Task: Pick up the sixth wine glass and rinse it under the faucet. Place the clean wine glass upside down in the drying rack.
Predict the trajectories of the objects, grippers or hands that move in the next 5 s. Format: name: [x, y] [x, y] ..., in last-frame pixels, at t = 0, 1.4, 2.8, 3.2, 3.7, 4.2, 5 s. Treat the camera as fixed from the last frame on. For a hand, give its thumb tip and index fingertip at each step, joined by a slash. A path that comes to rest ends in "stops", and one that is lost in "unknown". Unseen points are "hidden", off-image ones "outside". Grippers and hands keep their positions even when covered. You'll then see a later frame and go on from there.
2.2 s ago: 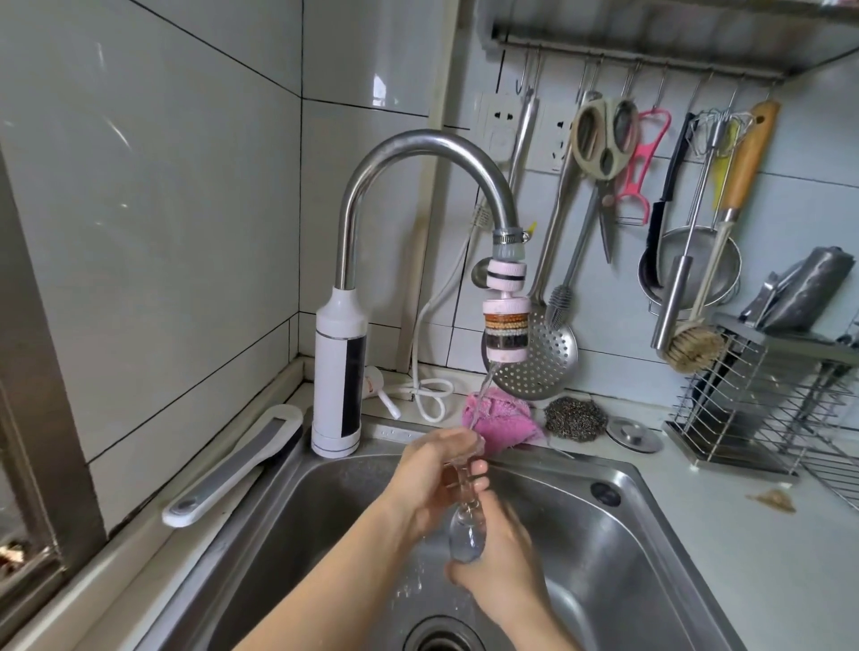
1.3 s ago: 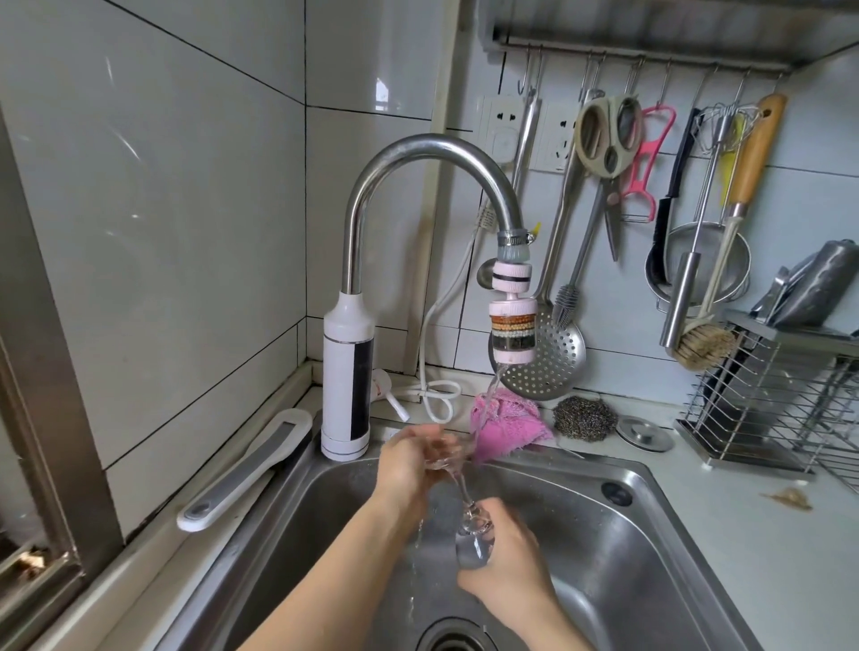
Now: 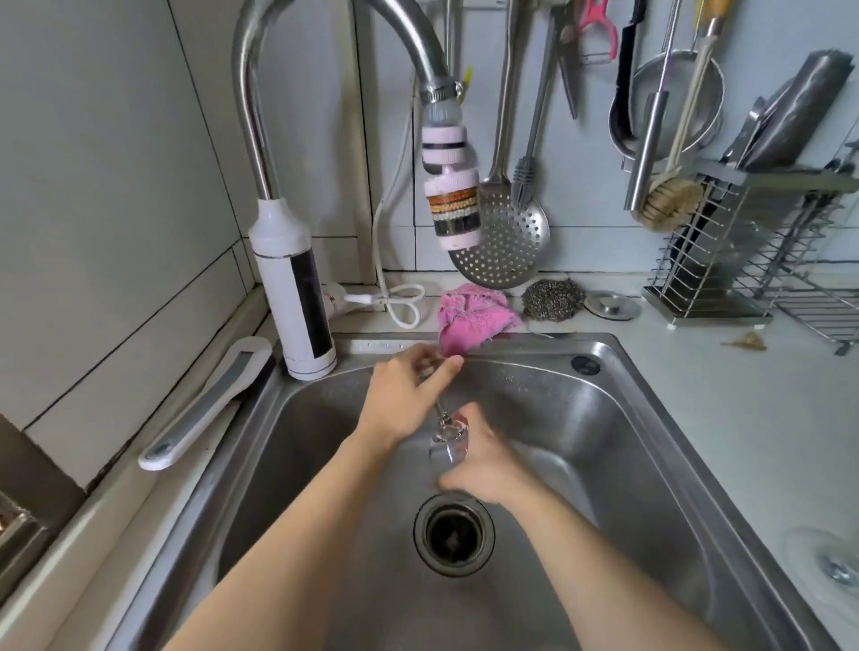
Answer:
clear wine glass: [447, 427] outside outside outside outside outside outside

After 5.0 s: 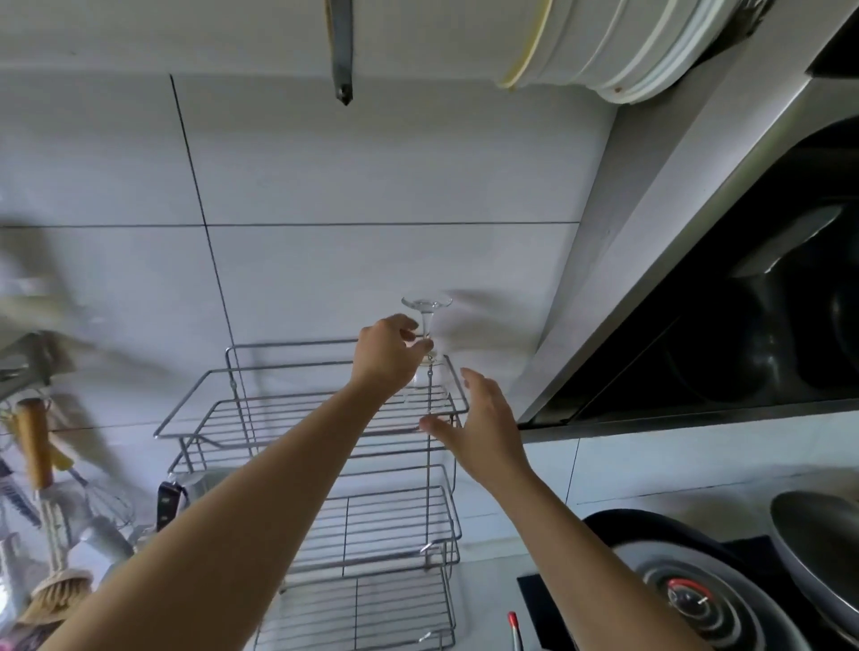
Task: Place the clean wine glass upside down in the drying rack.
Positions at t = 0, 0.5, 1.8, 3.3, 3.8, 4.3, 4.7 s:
clear wine glass: outside outside outside [353, 365] [357, 331] [368, 344] [371, 356]
left hand: [430, 339]/[417, 329] outside outside [352, 327]/[351, 328] [318, 366]/[312, 357] [329, 401]/[321, 402] [325, 402]/[318, 409]
right hand: [420, 414]/[462, 367] outside outside [291, 274]/[350, 244] [323, 264]/[362, 249] [334, 277]/[373, 263] [335, 295]/[372, 280]

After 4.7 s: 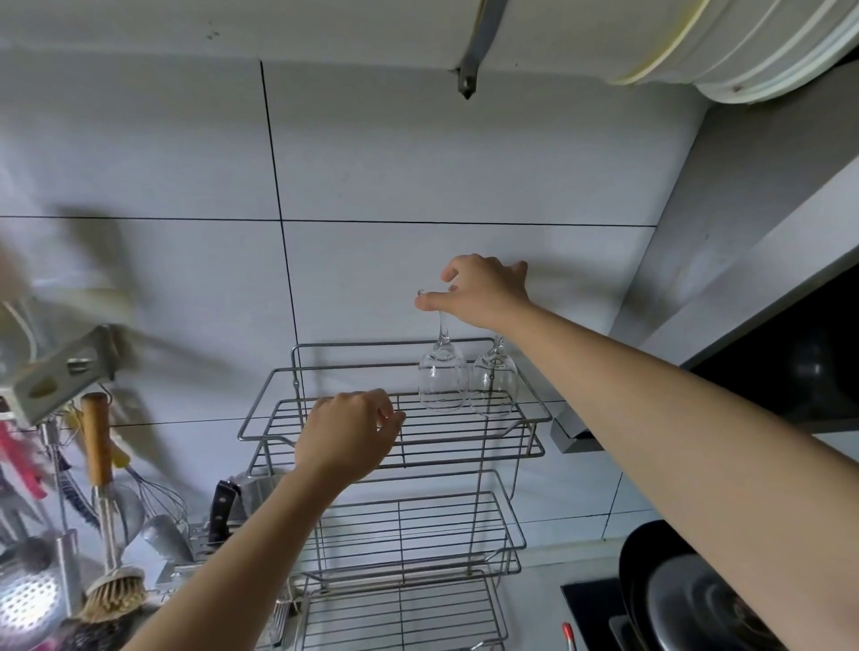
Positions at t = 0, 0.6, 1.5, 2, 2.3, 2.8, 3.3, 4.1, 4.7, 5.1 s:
clear wine glass: outside outside outside outside outside outside outside [342, 411] [362, 345] [373, 358]
left hand: [401, 405]/[389, 412] [401, 407]/[390, 416] outside outside outside outside outside [371, 425]/[347, 355] [390, 364]/[361, 307] [400, 378]/[372, 324]
right hand: [414, 296]/[445, 281] [416, 302]/[449, 295] outside outside outside outside outside [308, 303]/[354, 309] [329, 278]/[364, 261] [345, 303]/[366, 265]

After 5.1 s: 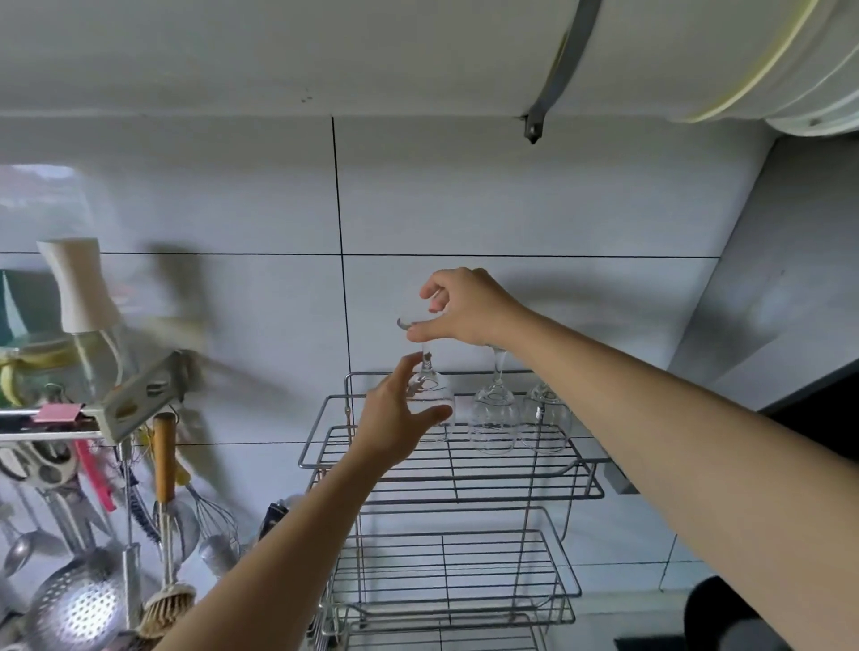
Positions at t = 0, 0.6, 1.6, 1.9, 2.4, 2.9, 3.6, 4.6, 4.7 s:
clear wine glass: [427, 389] [440, 396] [441, 404] stops
clear wine glass: outside outside outside outside outside outside outside [363, 366] [370, 368]
left hand: [453, 410]/[425, 354] [460, 424]/[437, 376] outside outside outside outside outside [312, 393]/[306, 384] [314, 402]/[307, 393]
right hand: [403, 336]/[422, 298] [421, 346]/[440, 310] outside outside outside outside outside [337, 292]/[365, 269] [341, 299]/[369, 275]

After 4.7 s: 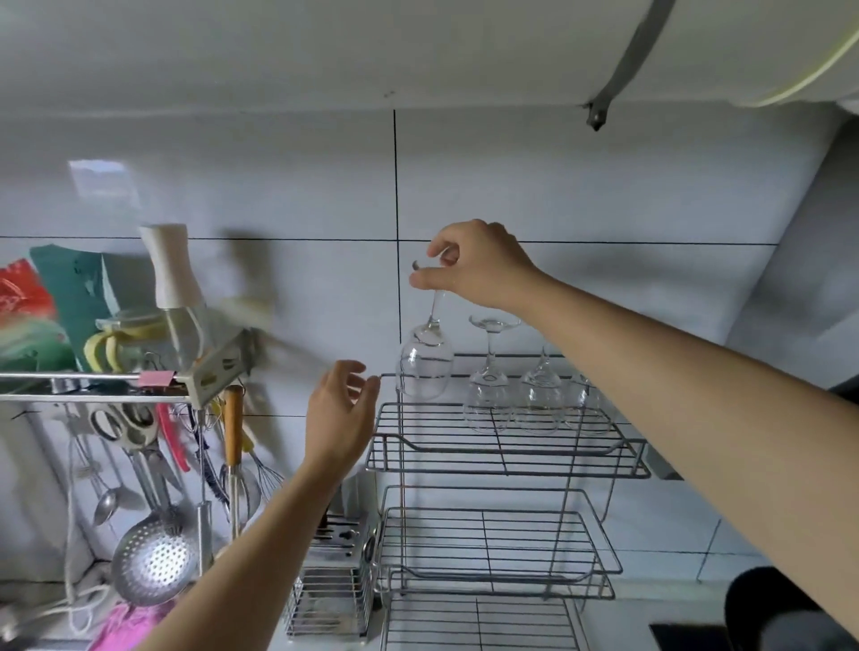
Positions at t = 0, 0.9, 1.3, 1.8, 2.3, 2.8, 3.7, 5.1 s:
clear wine glass: [428, 346] [438, 375] stops
clear wine glass: outside outside outside outside outside outside outside [572, 367]
left hand: [374, 376]/[366, 369] [387, 378]/[377, 368] [386, 382]/[378, 371] [375, 397]/[362, 382] outside outside outside [609, 418]/[571, 322]
right hand: [406, 280]/[429, 259] [409, 328]/[429, 302] [410, 329]/[432, 304] [419, 317]/[443, 302] outside outside outside [571, 291]/[600, 283]

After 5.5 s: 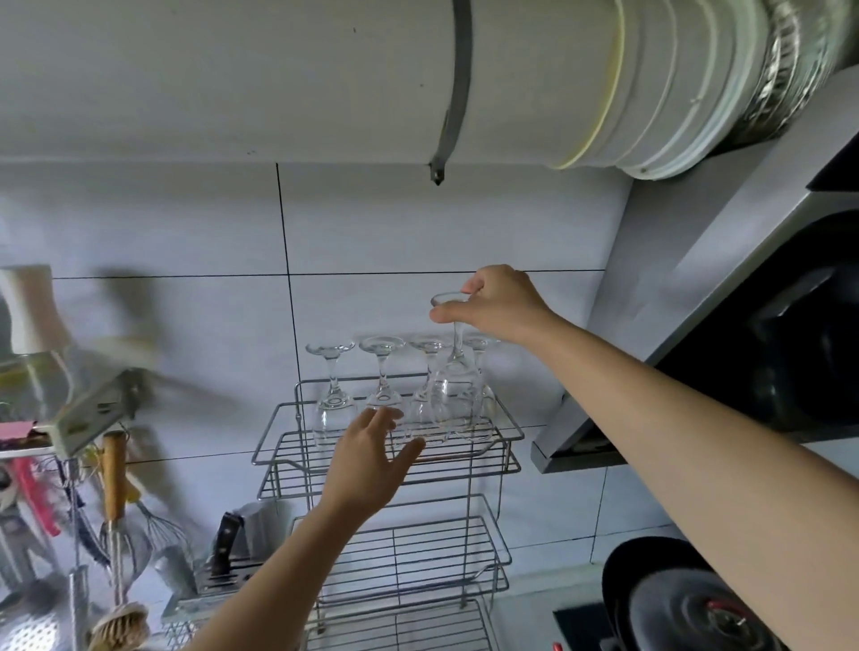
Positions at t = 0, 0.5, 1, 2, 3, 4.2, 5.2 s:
clear wine glass: [455, 376] [469, 392] [465, 410] [466, 410] hidden hidden [170, 505]
left hand: [423, 438]/[402, 413] [414, 439]/[404, 420] [414, 440]/[405, 421] [419, 447]/[409, 428] outside outside outside/[50, 645]
right hand: [428, 314]/[464, 305] [442, 338]/[488, 332] [436, 362]/[477, 330] [446, 368]/[483, 329] outside outside outside/[72, 603]

